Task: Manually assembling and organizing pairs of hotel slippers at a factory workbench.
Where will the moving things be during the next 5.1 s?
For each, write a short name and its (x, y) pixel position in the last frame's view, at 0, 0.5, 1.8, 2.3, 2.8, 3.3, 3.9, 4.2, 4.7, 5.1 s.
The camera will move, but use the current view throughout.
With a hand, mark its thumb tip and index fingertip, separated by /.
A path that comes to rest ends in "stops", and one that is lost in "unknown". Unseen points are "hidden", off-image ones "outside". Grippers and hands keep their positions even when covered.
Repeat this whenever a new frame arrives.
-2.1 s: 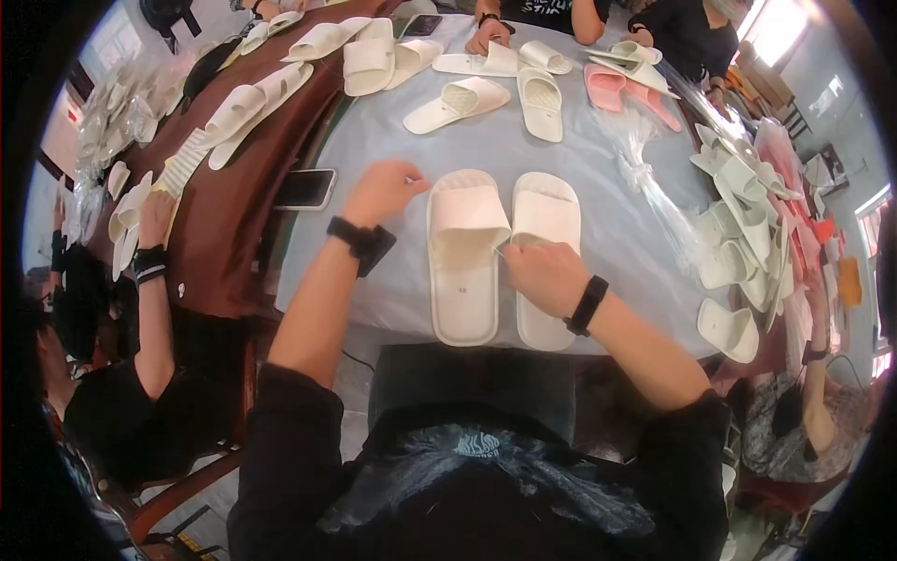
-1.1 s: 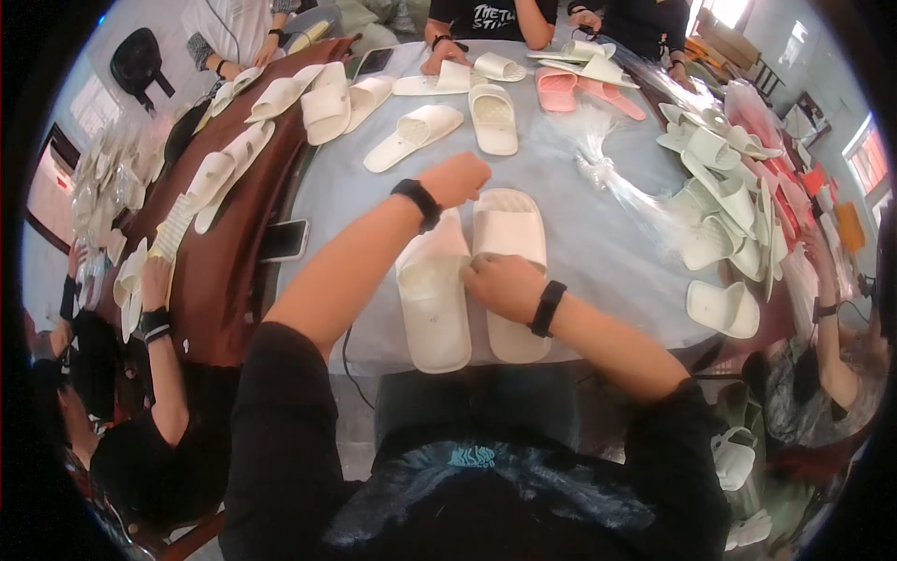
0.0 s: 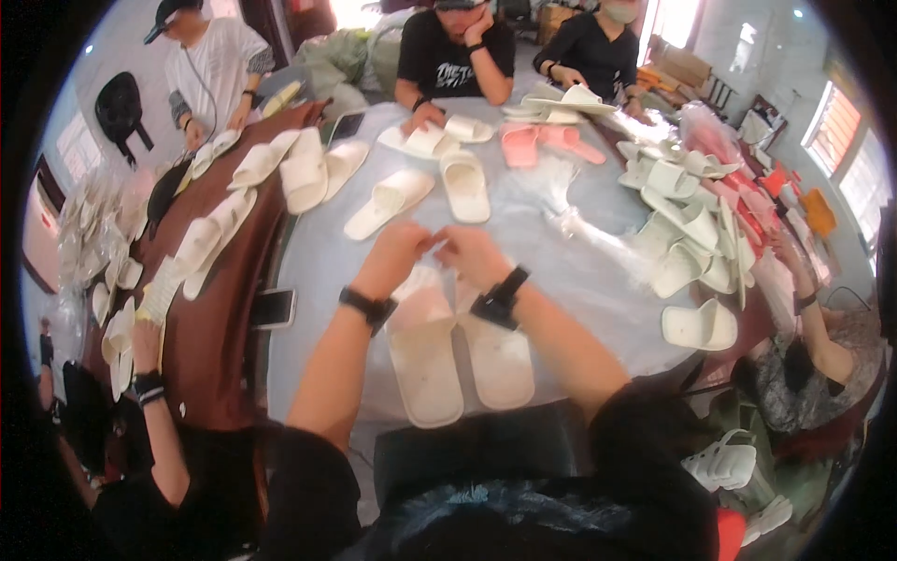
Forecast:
left hand: (426, 243)/(428, 244) (411, 258)/(411, 255) (421, 276)/(418, 272) (415, 277)/(408, 273) (416, 284)/(409, 279) (417, 278)/(416, 273) (418, 271)/(420, 272) (419, 270)/(421, 270) (428, 267)/(429, 267) (416, 252)/(419, 255)
right hand: (442, 253)/(442, 246) (440, 257)/(443, 260) (435, 272)/(437, 272) (432, 279)/(433, 278) (429, 279)/(430, 281) (431, 275)/(436, 278) (434, 278)/(436, 274) (437, 277)/(438, 272) (448, 275)/(449, 271) (454, 269)/(453, 265)

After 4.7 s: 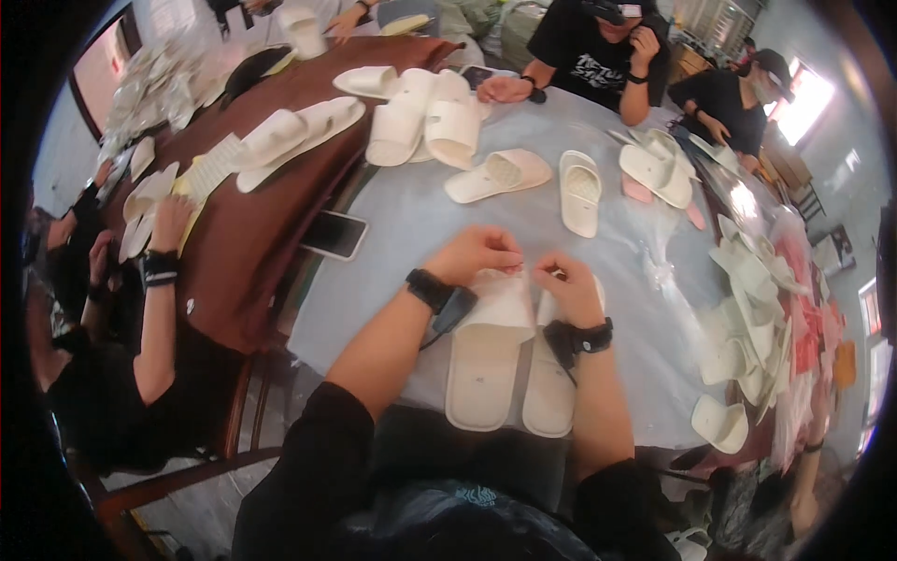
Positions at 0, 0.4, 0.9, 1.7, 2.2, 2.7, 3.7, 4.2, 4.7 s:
white slipper (left foot): (491, 348) (491, 348) (491, 348) (783, 280) (804, 313) hidden hidden hidden hidden
white slipper (right foot): (552, 372) (552, 372) (552, 372) (817, 290) hidden hidden hidden hidden hidden
white slide slipper: (287, 130) (287, 130) (287, 130) (287, 130) (287, 130) (287, 130) (357, 84) (556, 315) (550, 314)
white slide slipper: (299, 150) (299, 150) (299, 150) (299, 150) (299, 150) (299, 150) (369, 108) (555, 352) (708, 413)
left hand: (516, 260)/(516, 260) (512, 241)/(512, 244) (334, 171)/(337, 165) (408, 329)/(406, 328) (504, 383)/(510, 378) (417, 251)/(417, 227) (290, 145)/(283, 96) (467, 331)/(516, 294) (492, 273)/(548, 264)
right hand: (534, 277)/(535, 273) (542, 274)/(541, 269) (552, 374)/(546, 344) (782, 280)/(795, 280) (587, 355)/(572, 316) (577, 366)/(567, 369) (618, 357)/(605, 357) (641, 361)/(626, 345) (767, 450)/(765, 438)

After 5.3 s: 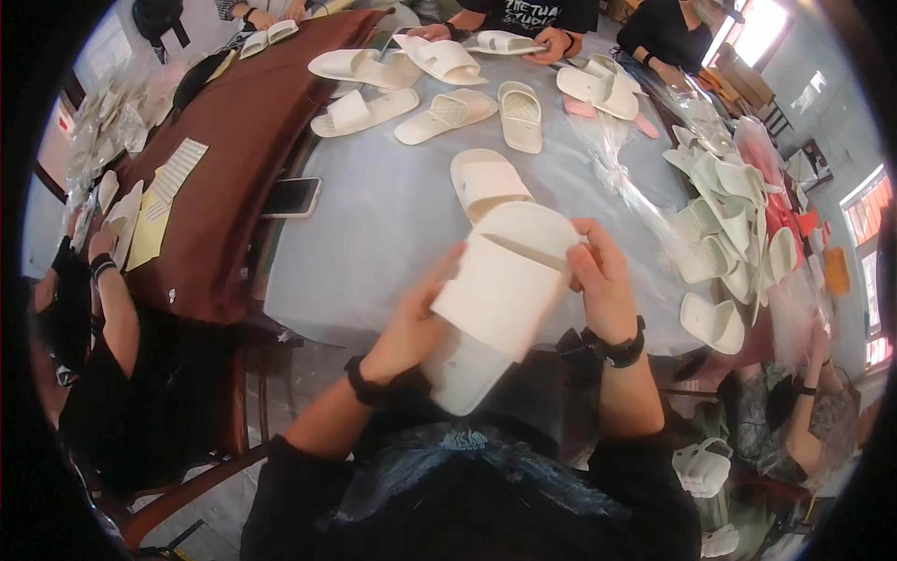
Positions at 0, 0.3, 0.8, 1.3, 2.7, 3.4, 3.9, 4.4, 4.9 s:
white slide slipper: (498, 306) (390, 269) (420, 241) (420, 241) (447, 244) stops
thin clear plastic tie: hidden hidden (540, 304) (494, 314) hidden hidden hidden hidden hidden
left hand: (459, 311)/(463, 243) (371, 265)/(355, 230) (408, 265)/(409, 235) (486, 305)/(486, 306) (411, 172)/(400, 171) (427, 156)/(420, 153) (417, 154)/(418, 149) (418, 170)/(400, 175) (416, 171)/(411, 168)
right hand: (578, 242)/(560, 246) (609, 230)/(586, 244) (590, 263)/(597, 266) (512, 317)/(522, 311) (474, 232)/(488, 238) (482, 232)/(485, 228) stops

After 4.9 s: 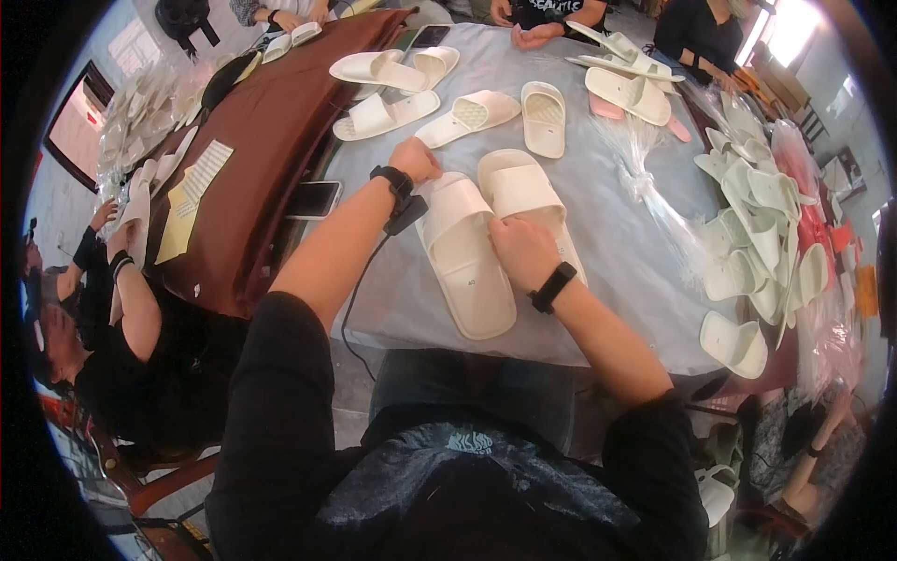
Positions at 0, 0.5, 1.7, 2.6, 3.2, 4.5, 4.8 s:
white slide slipper: (464, 254) (467, 252) (485, 256) stops
left hand: (439, 174)/(434, 171) (462, 161)/(469, 158) (487, 142)/(487, 142) (498, 168)/(504, 167) (496, 171)/(501, 168) (506, 167)/(509, 167) (491, 154)/(491, 154)
right hand: (500, 239)/(502, 234) (501, 237)/(502, 232) (514, 149)/(516, 153) (508, 170)/(512, 174) (504, 172)/(509, 175) (513, 167)/(514, 175) (507, 158)/(511, 153)

